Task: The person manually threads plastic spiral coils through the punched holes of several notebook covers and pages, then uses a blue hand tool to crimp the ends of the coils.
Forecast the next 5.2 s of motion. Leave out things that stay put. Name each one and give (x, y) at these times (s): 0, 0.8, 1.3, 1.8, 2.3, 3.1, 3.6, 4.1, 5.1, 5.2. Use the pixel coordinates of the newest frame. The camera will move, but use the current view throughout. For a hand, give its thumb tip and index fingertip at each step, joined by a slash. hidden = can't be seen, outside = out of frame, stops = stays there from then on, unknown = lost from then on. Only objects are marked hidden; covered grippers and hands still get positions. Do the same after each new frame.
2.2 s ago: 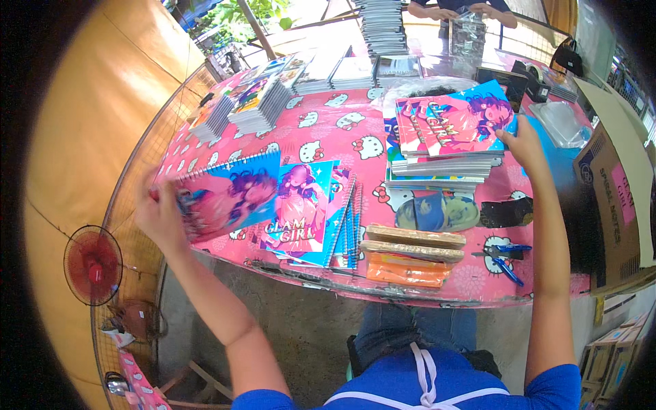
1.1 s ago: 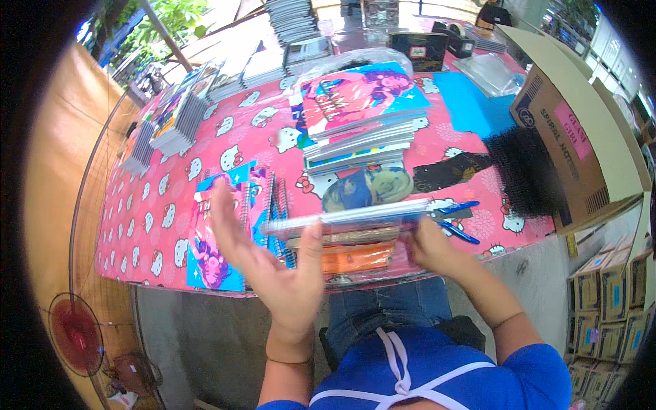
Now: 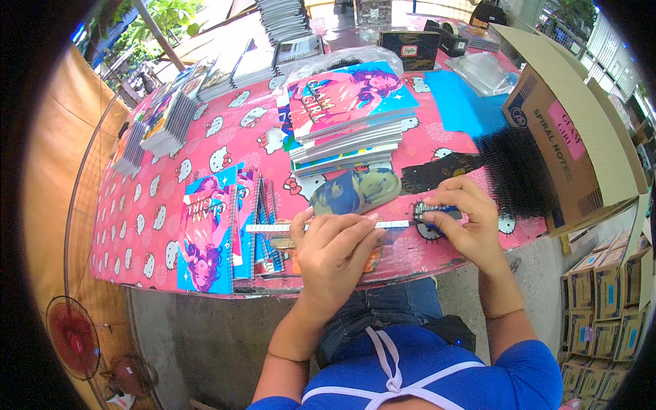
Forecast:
Glam Girl notebook: (328, 229) (330, 236) (331, 227) (336, 225) (366, 219) (356, 215) (305, 226) (308, 223) (211, 222) (211, 222)
blue and green slipper: (356, 192) (355, 191) (401, 181) (380, 172) (377, 158) (333, 182) (343, 194) stops
blue-handled pliers: (436, 216) (436, 216) (436, 216) (436, 216) (436, 216) (435, 217) (435, 218) (380, 282) (433, 227) (433, 227)
black spiral coil: (443, 212) (440, 230) (432, 220) (402, 223) (403, 214) (357, 210) (357, 224) (362, 220) (239, 217) (239, 217)
left hand: (375, 234)/(371, 223) (380, 245)/(372, 230) (383, 239)/(363, 219) (320, 237)/(273, 214) (331, 228)/(287, 216) (285, 224)/(280, 212) (340, 277)/(338, 261) (342, 272)/(340, 268) (171, 250)/(163, 253) (177, 246)/(163, 244)
right hand: (430, 217)/(427, 199) (385, 195)/(380, 175) (415, 185)/(411, 170) (385, 195)/(377, 162) (372, 189)/(361, 163) (376, 190)/(371, 170) (438, 229)/(443, 206) (383, 302)/(373, 272) (395, 89)/(408, 90) (411, 87)/(425, 81)

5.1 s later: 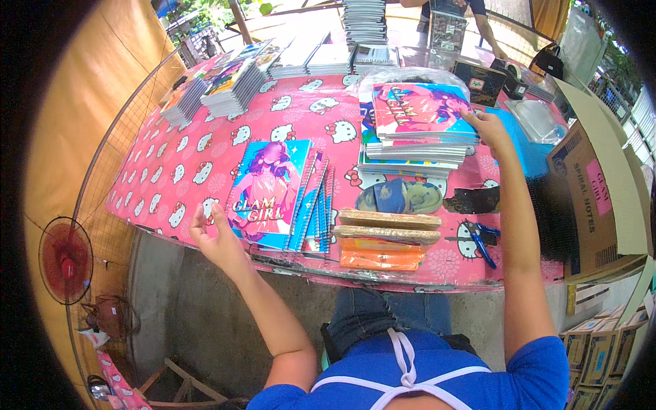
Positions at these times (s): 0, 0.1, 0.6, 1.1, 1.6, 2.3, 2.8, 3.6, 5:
Glam Girl notebook: (423, 111) (433, 112) (427, 202) (398, 221) (396, 220) (393, 226) (392, 228) (391, 224) (381, 223)
blue and green slipper: (400, 198) (400, 198) (400, 198) (400, 198) (400, 198) (400, 198) (400, 192) (431, 187) (394, 184)
black spiral coil: hidden hidden hidden hidden (491, 233) (485, 238) (480, 237) (465, 228) (389, 214)
left hand: (217, 204)/(205, 205) (231, 200)/(214, 195) (369, 213)/(350, 168) (443, 240)/(446, 207) (438, 237)/(438, 226) (436, 242)/(441, 226) (436, 241)/(432, 219) (395, 228)/(377, 211) (346, 209)/(330, 193)
right hand: (463, 116)/(472, 119) (477, 117)/(489, 115) (452, 238)/(457, 212) (519, 191)/(531, 187) (477, 237)/(475, 219) (467, 241)/(469, 228) (432, 209)/(427, 193) (446, 202)/(446, 180) (428, 203)/(430, 180)

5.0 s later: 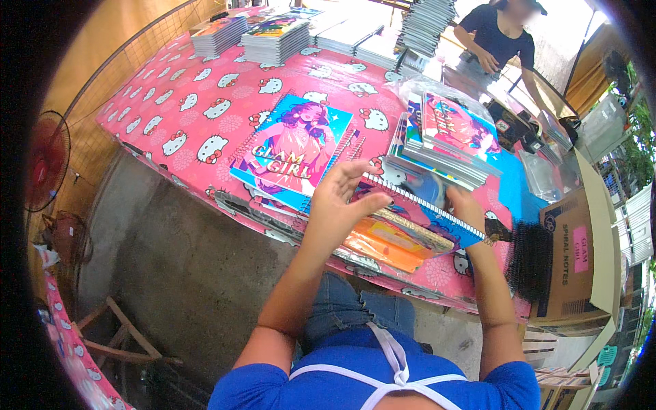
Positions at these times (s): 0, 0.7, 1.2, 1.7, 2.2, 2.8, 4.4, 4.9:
Glam Girl notebook: (420, 212) (399, 203) (400, 201) (268, 140) (288, 143) stops
Glam Girl notebook: (460, 129) (460, 129) (460, 129) (460, 129) (461, 132) (448, 211) (438, 223) (430, 223)
blue and green slipper: (415, 184) (426, 203) stops
blue-handled pliers: hidden (463, 267) (426, 283) (470, 264) stops
black spiral coil: (426, 207) (433, 219) (436, 220) (295, 117) (323, 162) stops
left hand: (383, 190)/(372, 170) (412, 257)/(411, 249) (409, 251)/(415, 249) (246, 17)/(241, 3) (323, 153)/(306, 112) (411, 196)/(404, 149) (459, 242)/(465, 232) (448, 247)/(455, 234)
right hand: (436, 213)/(443, 193) (457, 280)/(467, 256) (445, 287)/(420, 283) (473, 250)/(484, 234) (490, 151)/(501, 152) (441, 253)/(448, 237) (484, 256)/(485, 245) (469, 258)/(472, 244)

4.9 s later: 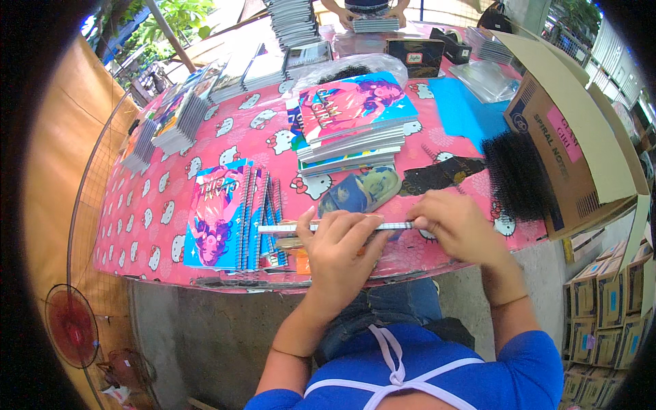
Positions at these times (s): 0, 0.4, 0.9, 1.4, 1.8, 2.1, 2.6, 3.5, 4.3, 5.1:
Glam Girl notebook: (335, 229) (338, 229) (340, 223) (352, 222) (354, 216) (352, 212) (355, 213) (310, 222) (212, 220) (212, 220)
Glam Girl notebook: (356, 106) (356, 106) (356, 106) (356, 106) (356, 106) (356, 106) (356, 106) (356, 106) (356, 106) (380, 212)
blue and green slipper: (360, 192) (361, 176) (402, 180) (371, 173) (385, 160) (331, 170) (363, 186) (345, 192) stops
blue-handled pliers: (443, 222) (443, 222) (443, 222) (443, 222) (443, 222) (443, 222) (426, 239) (377, 282) (427, 236) (427, 236)
black spiral coil: (439, 224) (444, 219) (434, 214) (421, 205) (407, 200) (371, 195) (366, 197) (363, 218) (240, 218) (240, 218)
left hand: (382, 234)/(378, 220) (386, 234)/(371, 217) (385, 235)/(366, 211) (341, 228)/(316, 212) (318, 227)/(284, 205) (292, 226)/(270, 203) (293, 219)/(281, 212) (342, 269)/(336, 265) (183, 249)/(175, 252) (289, 221)/(288, 212)
right hand: (416, 231)/(412, 215) (390, 197)/(383, 174) (413, 194)/(403, 166) (388, 188)/(377, 157) (368, 197)/(352, 170) (354, 177)/(339, 155) (391, 205)/(384, 182) (380, 297)/(372, 267) (418, 128)/(427, 117) (406, 212)/(402, 187)

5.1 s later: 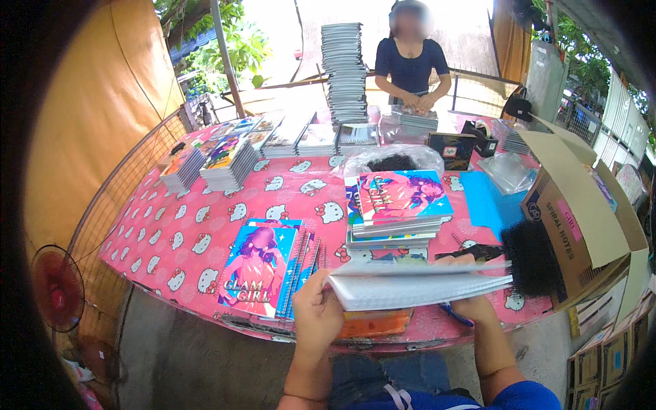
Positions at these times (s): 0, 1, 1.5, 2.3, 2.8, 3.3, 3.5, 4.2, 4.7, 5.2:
Glam Girl notebook: (420, 284) (382, 284) (379, 291) stops
blue and green slipper: (398, 256) (398, 256) (398, 256) (398, 256) (398, 256) (398, 256) (398, 256) (398, 256) (394, 269) (478, 270)
black spiral coil: hidden (462, 241) (463, 296) (466, 292) (461, 299) (464, 296) (463, 294) (468, 291) (465, 294) (449, 295)
left hand: (350, 282)/(349, 274) (406, 307)/(385, 274) (429, 302)/(425, 288) (429, 297)/(424, 292) (428, 301)/(422, 298) (427, 302)/(422, 298) (424, 301)/(423, 294) (413, 306)/(423, 290) (416, 303)/(420, 283) (412, 300)/(404, 289)
right hand: (437, 287)/(436, 267) (459, 245)/(459, 232) (446, 294)/(449, 280) (446, 284)/(443, 278) (443, 294)/(440, 291) (442, 302)/(439, 291) (443, 298)/(442, 284) (441, 292)/(441, 282) (414, 278)/(416, 262) (449, 275)/(446, 254)

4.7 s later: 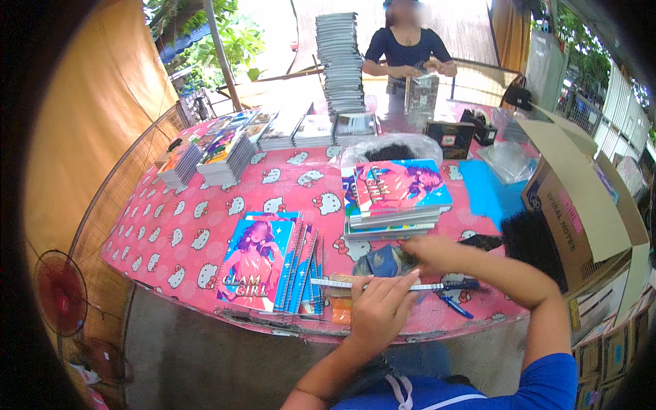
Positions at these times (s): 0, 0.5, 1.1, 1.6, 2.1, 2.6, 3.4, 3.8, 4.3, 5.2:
Glam Girl notebook: (377, 287) (373, 286) (366, 283) (377, 280) (378, 282) (376, 282) (344, 278) (345, 283) (249, 270) (247, 263)
blue and green slipper: (390, 261) (475, 263) (412, 244) (413, 232) (397, 226) (373, 246) (404, 263) stops
blue-handled pliers: (451, 299) (451, 299) (451, 299) (451, 299) (451, 299) (451, 299) (444, 309) (406, 331) (457, 284) (459, 285)
black spiral coil: (461, 287) (445, 288) (428, 277) (419, 273) (396, 275) (381, 275) (388, 276) (389, 282) (245, 263) (282, 272)
left hand: (412, 296)/(416, 276) (408, 293)/(399, 283) (314, 277)/(283, 260) (365, 287)/(342, 268) (335, 283)/(309, 260) (326, 277)/(313, 262) (385, 317)/(379, 315) (380, 320)/(379, 318) (158, 300)/(144, 293) (292, 258)/(272, 221)
right hand: (410, 270)/(412, 254) (445, 268)/(441, 246) (418, 260)/(411, 239) (406, 260)/(397, 232) (387, 259)/(375, 234) (404, 264)/(400, 247) (442, 321)/(446, 294) (418, 342)/(407, 329) (454, 294)/(463, 271) (432, 186)/(442, 187)

